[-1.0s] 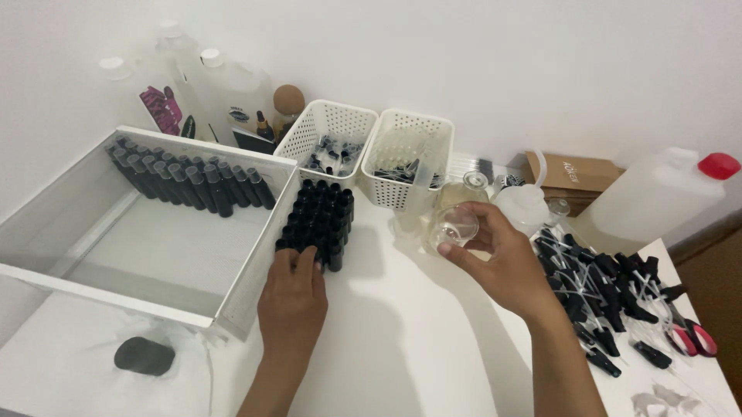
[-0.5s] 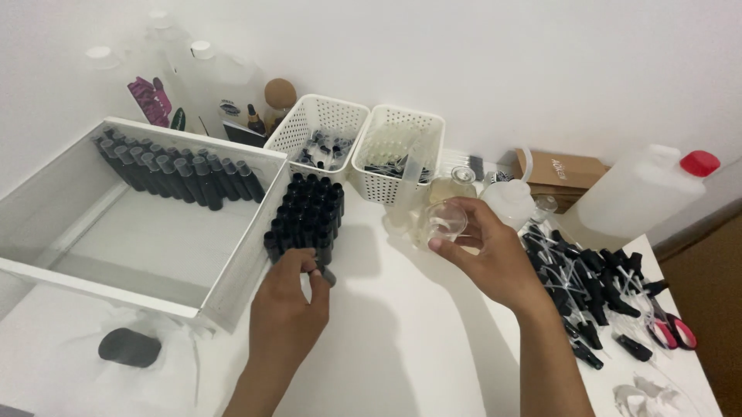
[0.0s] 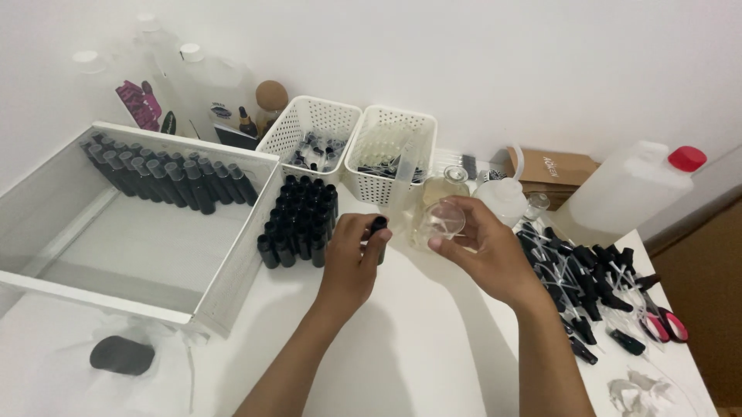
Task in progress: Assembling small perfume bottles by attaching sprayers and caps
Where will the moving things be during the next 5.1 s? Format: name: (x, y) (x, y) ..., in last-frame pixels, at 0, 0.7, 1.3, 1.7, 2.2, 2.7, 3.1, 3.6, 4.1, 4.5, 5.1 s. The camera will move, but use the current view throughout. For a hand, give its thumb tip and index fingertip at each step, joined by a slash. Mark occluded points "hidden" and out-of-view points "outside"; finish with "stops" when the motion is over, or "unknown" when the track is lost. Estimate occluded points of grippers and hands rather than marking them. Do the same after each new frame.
small black perfume bottle: (378, 236) (399, 222) (414, 217) (417, 219) (418, 221) (420, 222) stops
small clear measuring beaker: (442, 224) (457, 204) (457, 198) (458, 201) (459, 202) stops
left hand: (384, 228)/(382, 222) (401, 226)/(396, 208) (414, 223)/(417, 202) (417, 223)/(421, 202) (418, 226)/(422, 205) (419, 227)/(425, 208) stops
right hand: (432, 246)/(445, 201) (452, 223)/(475, 184) (458, 213)/(467, 177) (455, 214)/(457, 176) (460, 215)/(454, 178) (464, 214)/(452, 179) (463, 213)/(451, 178) (466, 213)/(451, 178) (466, 215)/(450, 179) (465, 216)/(449, 182) (466, 219)/(446, 185)

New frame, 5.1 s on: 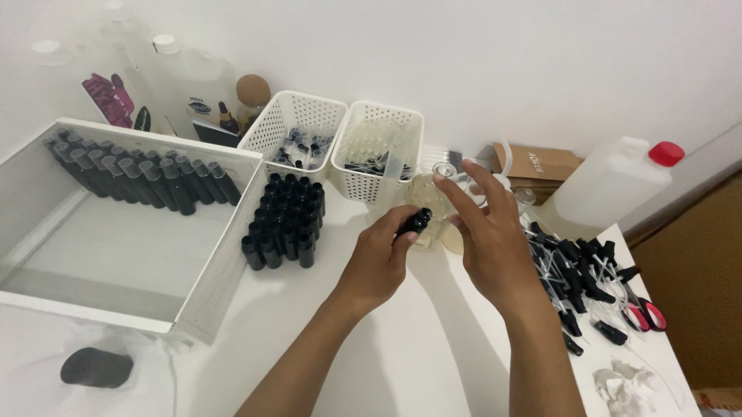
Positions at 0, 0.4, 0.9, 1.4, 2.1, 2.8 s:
small black perfume bottle: (414, 224) (415, 224) (414, 226) (412, 225) (394, 226) (378, 171)
small clear measuring beaker: (454, 199) (456, 200) (451, 201) (447, 203) (458, 196) (445, 322)
left hand: (411, 229)/(418, 211) (412, 230)/(419, 211) (410, 230)/(417, 213) (408, 234)/(420, 216) (394, 235)/(398, 215) (382, 179)/(376, 157)
right hand: (457, 216)/(437, 182) (460, 218)/(437, 184) (457, 217)/(432, 187) (429, 228)/(430, 185) (452, 211)/(469, 173) (440, 341)/(441, 308)

